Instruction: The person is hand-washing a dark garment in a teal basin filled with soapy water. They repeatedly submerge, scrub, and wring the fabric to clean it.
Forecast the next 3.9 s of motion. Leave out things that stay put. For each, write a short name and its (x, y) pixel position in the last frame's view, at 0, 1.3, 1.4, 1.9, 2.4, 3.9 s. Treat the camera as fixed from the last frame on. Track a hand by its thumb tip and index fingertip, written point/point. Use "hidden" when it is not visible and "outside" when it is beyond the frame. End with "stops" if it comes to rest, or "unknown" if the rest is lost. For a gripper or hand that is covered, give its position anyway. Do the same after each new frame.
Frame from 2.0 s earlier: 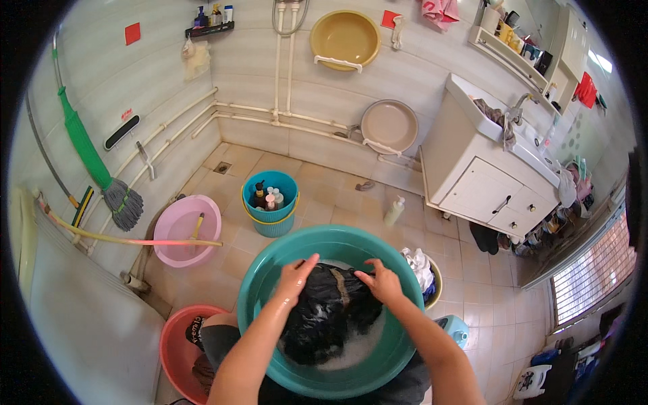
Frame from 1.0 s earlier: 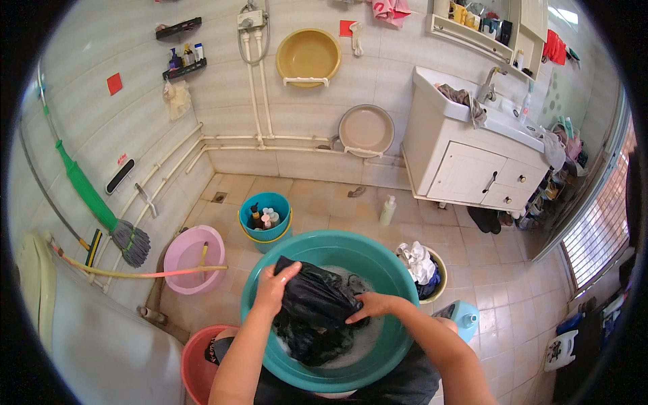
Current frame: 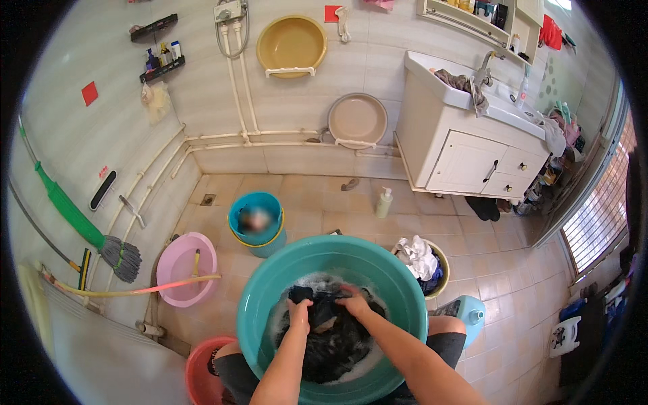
left hand: (312, 301)/(288, 300) (311, 294)/(308, 289) (307, 289)/(315, 291) (310, 288)/(304, 288) (309, 291)/(322, 294) (315, 285)/(310, 286)
right hand: (334, 302)/(340, 289) (322, 303)/(329, 294) (303, 319)/(308, 308) (344, 285)/(349, 287) (303, 317)/(310, 309) (345, 281)/(347, 288)

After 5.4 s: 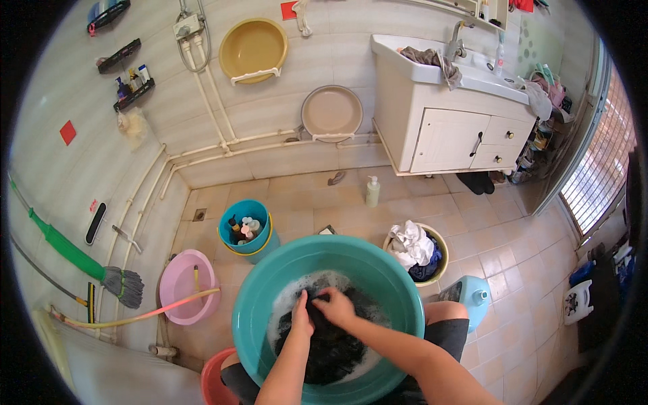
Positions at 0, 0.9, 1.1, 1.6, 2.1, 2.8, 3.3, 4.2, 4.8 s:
dark wet garment: (326, 342) (309, 331) (308, 331) (307, 332) (323, 318) (320, 324) (328, 330) (329, 325) (327, 340)
left hand: (305, 292)/(312, 294) (250, 271)/(257, 272) (243, 276)/(251, 278) (223, 285)/(230, 283) (230, 290)/(235, 290) (275, 318)/(276, 304) (316, 330)/(299, 292) (314, 309)/(298, 295) (303, 289)/(319, 288)
right hand: (317, 301)/(326, 295) (330, 317)/(322, 301) (330, 318)/(324, 298) (352, 287)/(351, 283) (379, 244)/(374, 248) (355, 316)/(361, 294) (343, 308)/(334, 288) (343, 305)/(338, 289) (296, 325)/(303, 314)

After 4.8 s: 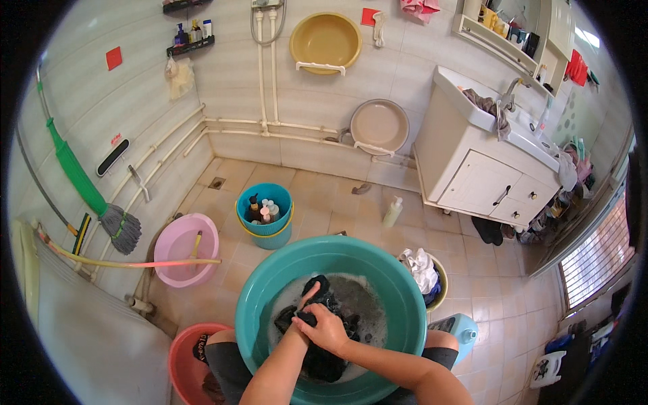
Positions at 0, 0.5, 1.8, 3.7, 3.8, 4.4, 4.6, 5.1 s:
dark wet garment: (324, 340) (330, 334) (329, 334) (335, 335) (337, 333) (324, 351) (328, 349) (329, 337)
left hand: (314, 285)/(327, 288) (323, 289)/(313, 292) (314, 297)/(303, 292) (329, 288)/(324, 294) (329, 287)/(323, 292) (314, 290)/(324, 295) (326, 295)/(328, 299) (318, 293)/(311, 294)
right hand: (302, 318)/(310, 309) (344, 296)/(356, 287) (340, 301)/(348, 292) (354, 285)/(364, 287) (361, 285)/(371, 285) (301, 322)/(308, 316) (326, 296)/(332, 296) (346, 298)/(360, 291)

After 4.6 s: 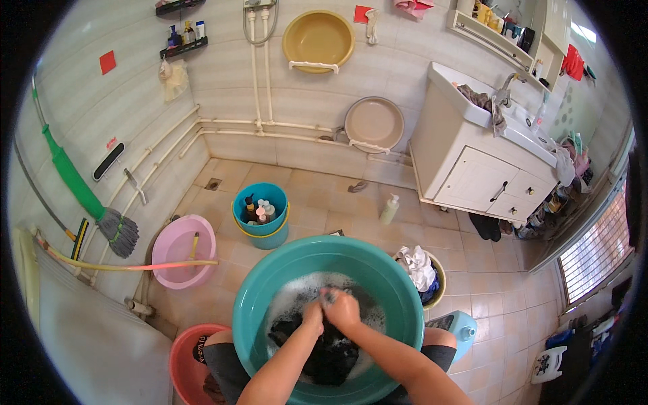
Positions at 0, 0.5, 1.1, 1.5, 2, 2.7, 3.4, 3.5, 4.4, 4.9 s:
dark wet garment: (326, 348) (327, 336) (331, 342) (326, 333) (324, 349) (325, 348) (322, 318) (321, 318) (321, 335) (327, 335)
left hand: (323, 293)/(325, 297) (315, 292)/(308, 293) (329, 292)/(322, 299) (310, 296)/(299, 296) (319, 290)/(319, 296) (309, 289)/(316, 296) (292, 277)/(281, 269) (290, 285)/(281, 276) (261, 307)/(254, 311) (261, 296)/(257, 297)
right hand: (323, 295)/(329, 295) (344, 297)/(358, 290) (337, 286)/(342, 292) (340, 301)/(351, 292) (314, 308)/(320, 306) (310, 306)/(317, 297) (356, 266)/(361, 266) (348, 277)/(362, 273) (372, 300)/(380, 295) (398, 306)/(393, 291)

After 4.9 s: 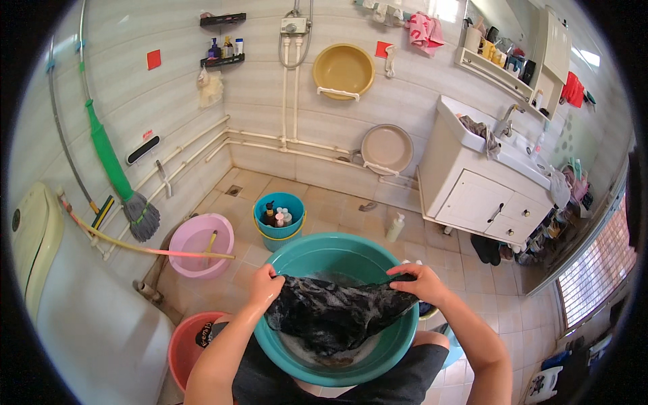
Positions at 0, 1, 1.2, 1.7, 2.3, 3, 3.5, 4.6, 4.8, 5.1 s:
dark wet garment: (332, 312) (337, 312) (331, 314) (330, 328) (324, 338) (327, 330) (327, 331) (334, 326) (329, 320) (325, 320)
left hand: (277, 278)/(273, 279) (290, 282)/(293, 279) (294, 275)/(297, 280) (319, 298)/(311, 287) (323, 288)/(331, 291) (319, 290)/(306, 296) (332, 290)/(332, 296) (335, 281)/(332, 287) (297, 274)/(289, 282) (313, 271)/(297, 278)
right hand: (394, 285)/(390, 275) (393, 297)/(394, 297) (367, 281)/(366, 283) (345, 312)/(349, 298) (310, 308)/(318, 301) (336, 294)/(343, 289) (334, 287)/(341, 290) (353, 279)/(356, 282) (355, 284)/(361, 285) (339, 297)/(349, 297)

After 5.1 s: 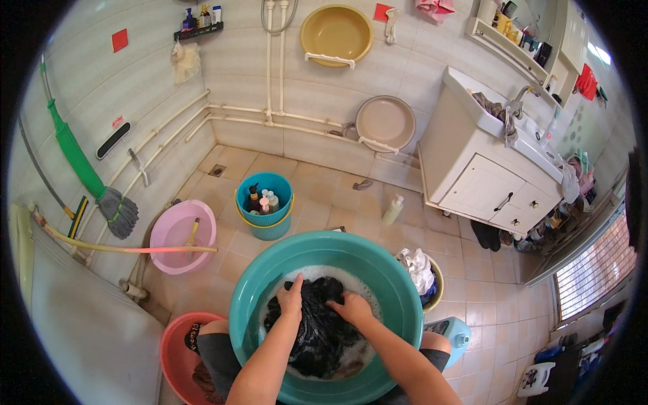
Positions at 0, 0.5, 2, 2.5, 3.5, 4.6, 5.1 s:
dark wet garment: (318, 326) (323, 313) (318, 343) (320, 330) (321, 331) stops
left hand: (303, 274)/(285, 279) (286, 276)/(278, 276) (308, 291)/(319, 292) (309, 295)/(293, 292) (311, 291)/(300, 291) (306, 283)/(307, 288) (324, 283)/(328, 289)
right hand: (333, 300)/(344, 297) (377, 264)/(376, 274) (314, 301)/(321, 301) (335, 298)/(344, 288) (341, 299)/(354, 289) (319, 302)/(323, 290) (340, 287)/(345, 289)

